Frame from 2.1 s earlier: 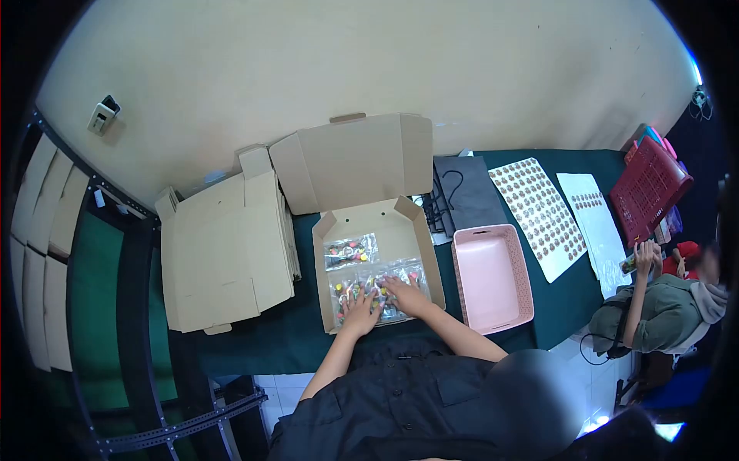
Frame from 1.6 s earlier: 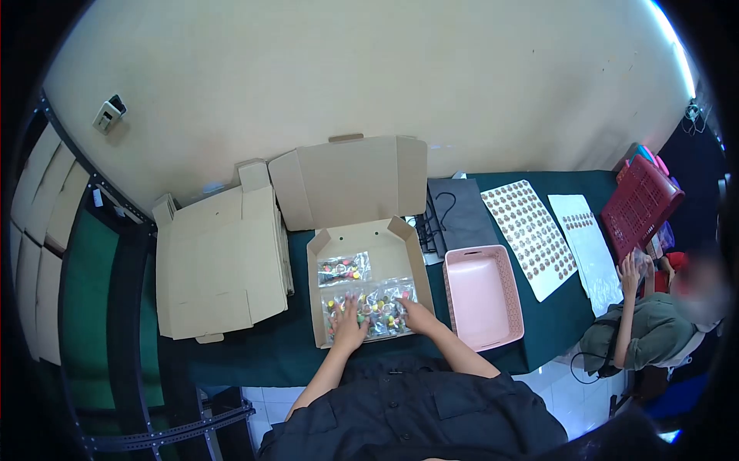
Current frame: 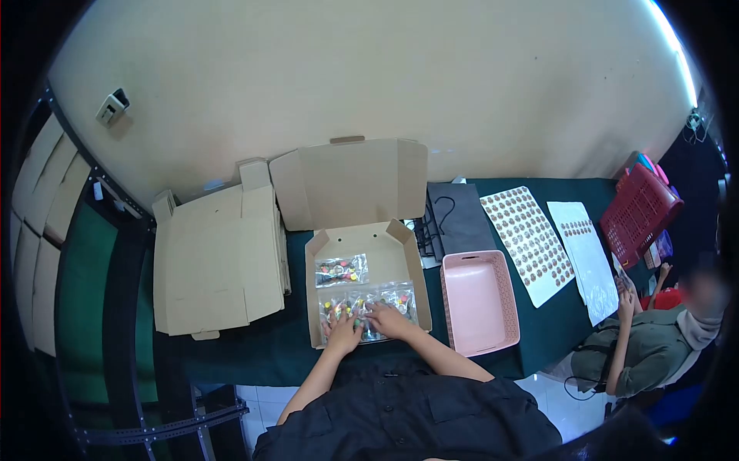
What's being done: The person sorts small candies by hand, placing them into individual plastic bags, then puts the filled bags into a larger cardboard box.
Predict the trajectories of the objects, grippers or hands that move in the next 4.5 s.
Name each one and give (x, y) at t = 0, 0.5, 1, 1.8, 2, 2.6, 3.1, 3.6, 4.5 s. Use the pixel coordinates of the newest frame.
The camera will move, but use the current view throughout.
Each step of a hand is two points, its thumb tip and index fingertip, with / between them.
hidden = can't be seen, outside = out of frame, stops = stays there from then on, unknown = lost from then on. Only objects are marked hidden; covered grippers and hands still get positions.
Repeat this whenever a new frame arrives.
clear zip bag of colorful candies: hidden hidden (550, 301) (479, 312) (485, 283) (403, 314) (404, 319) (403, 323) (399, 327)
left hand: (362, 326)/(356, 314) (353, 283)/(349, 264) (360, 297)/(354, 275) (363, 324)/(354, 302) (376, 315)/(370, 293) (393, 311)/(396, 304) (398, 317)/(400, 308) (395, 319)/(399, 309) (387, 322)/(392, 313)
right hand: (372, 323)/(365, 316) (393, 318)/(387, 305) (393, 320)/(394, 303) (479, 313)/(491, 309) (474, 289)/(478, 283) (404, 315)/(395, 305) (402, 320)/(394, 308) (406, 319)/(394, 313) (409, 320)/(390, 317)

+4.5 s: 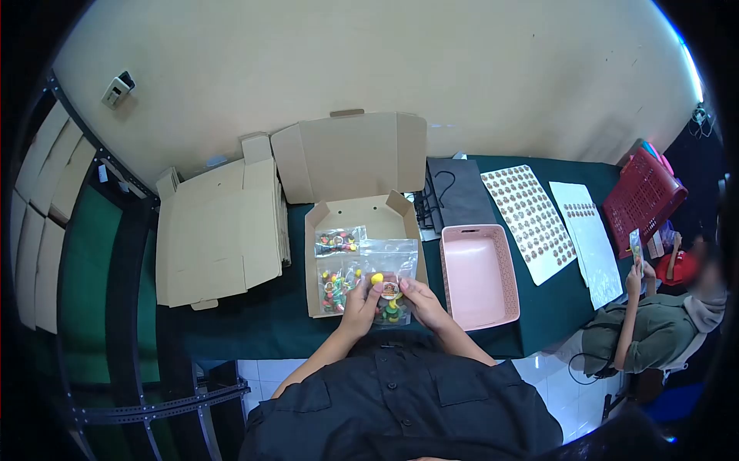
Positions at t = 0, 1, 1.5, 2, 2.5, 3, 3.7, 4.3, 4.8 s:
clear zip bag of colorful candies: (389, 282) (391, 278) (392, 279) (384, 283) (390, 284) (394, 284) (386, 301) (368, 279) (375, 285)
left hand: (380, 283)/(386, 276) (399, 297)/(391, 277) (400, 298)/(392, 280) (377, 283)/(382, 277) (394, 293)/(392, 277) (398, 301)/(392, 280) (368, 280)/(378, 279) (380, 282)/(376, 263) (356, 272)/(374, 269)
right hand: (403, 283)/(385, 280) (397, 275)/(386, 279) (395, 281)/(384, 285) (398, 281)/(384, 279) (400, 281)/(388, 281) (403, 280)/(391, 282) (397, 278)/(390, 279) (385, 280)/(379, 265) (396, 262)/(388, 262)

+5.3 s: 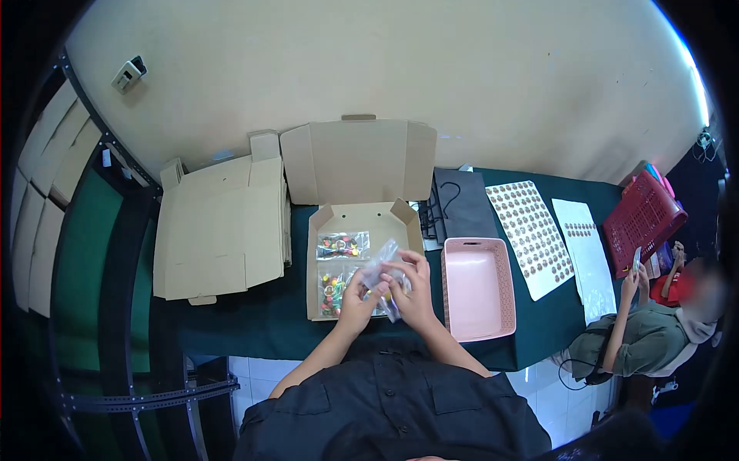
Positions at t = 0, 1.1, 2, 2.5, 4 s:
clear zip bag of colorful candies: (382, 278) (370, 278) (364, 280) (364, 284) (377, 293)
left hand: (381, 284)/(381, 269) (349, 277)/(334, 252) (366, 285)/(361, 270) (370, 289)/(363, 280) (365, 288)/(375, 282)
right hand: (389, 277)/(390, 262) (392, 302)/(386, 300) (380, 303)/(371, 298) (384, 301)/(378, 290) (380, 304)/(380, 288)

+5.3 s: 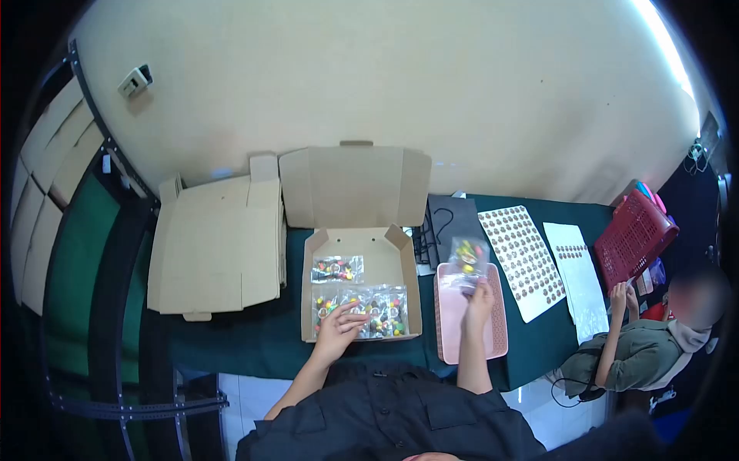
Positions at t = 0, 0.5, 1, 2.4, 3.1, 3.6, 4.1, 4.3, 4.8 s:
clear zip bag of colorful candies: (468, 264) (395, 311) (367, 284) (354, 292) (382, 266) (375, 270) stops
left hand: (362, 330)/(360, 306) (354, 295)/(356, 291) (354, 288)/(346, 282) (353, 289)/(347, 286) (337, 268)/(332, 259) (348, 289)/(343, 268) (350, 306)/(334, 283) (346, 329)/(332, 310) (348, 326)/(346, 318)
right hand: (482, 280)/(472, 279) (429, 302)/(422, 302) (395, 293)/(392, 289) (379, 301)/(372, 302) (395, 289)/(408, 276) (379, 284)/(383, 267) (372, 300)/(373, 279) (371, 326)/(367, 312) (396, 325)/(392, 315)

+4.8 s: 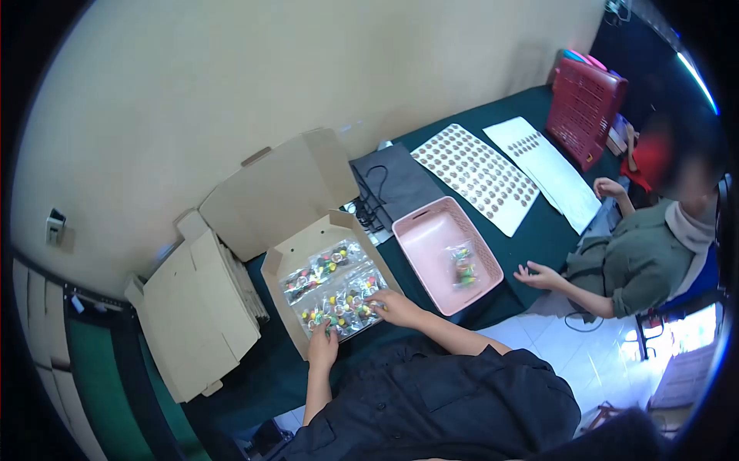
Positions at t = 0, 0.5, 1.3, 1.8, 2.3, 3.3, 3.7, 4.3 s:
clear zip bag of colorful candies: (463, 265) (452, 264) (335, 340) (348, 322) (336, 314) (342, 310) (346, 320) (344, 321)
left hand: (333, 330)/(329, 322) (340, 331)/(341, 326) (325, 331)/(327, 322) (343, 316)/(338, 307) (328, 310)/(321, 300) (362, 326)/(336, 299) (344, 319)/(336, 302) (341, 318)/(331, 303)
right hand: (374, 308)/(366, 300) (459, 268)/(468, 259) (337, 330)/(333, 330) (352, 311)/(349, 308) (339, 306)/(335, 303) (346, 308)/(343, 307) stops

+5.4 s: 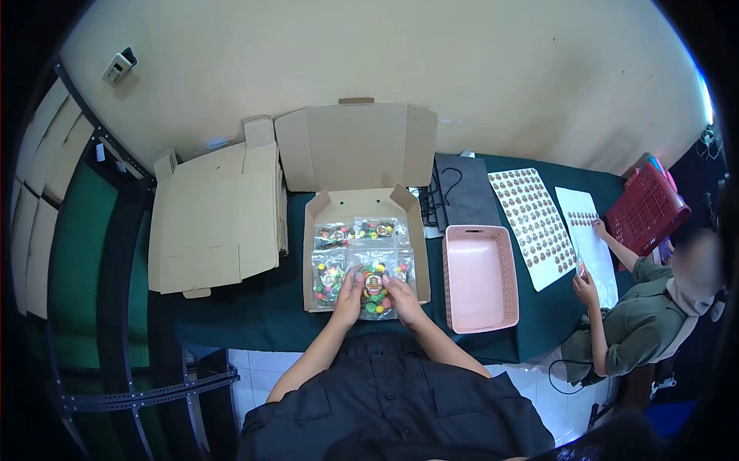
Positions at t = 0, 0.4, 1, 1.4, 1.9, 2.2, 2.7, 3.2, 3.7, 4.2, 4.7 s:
left hand: (361, 277)/(363, 266) (390, 296)/(383, 271) (377, 285)/(372, 269) (384, 296)/(375, 275) (377, 288)/(373, 274) (389, 301)/(381, 278) (366, 279)/(370, 275) (351, 273)/(352, 258) (373, 283)/(372, 272) (359, 280)/(373, 276) (369, 279)/(369, 262)
right hand: (382, 280)/(373, 280) (393, 277)/(384, 282) (386, 279)/(376, 280) (381, 280)/(376, 285) (382, 277)/(377, 285) (392, 268)/(386, 271) (384, 279)/(378, 282) (398, 266)/(384, 263) (380, 272)/(382, 258) (387, 274)/(377, 274) (393, 277)/(388, 264)

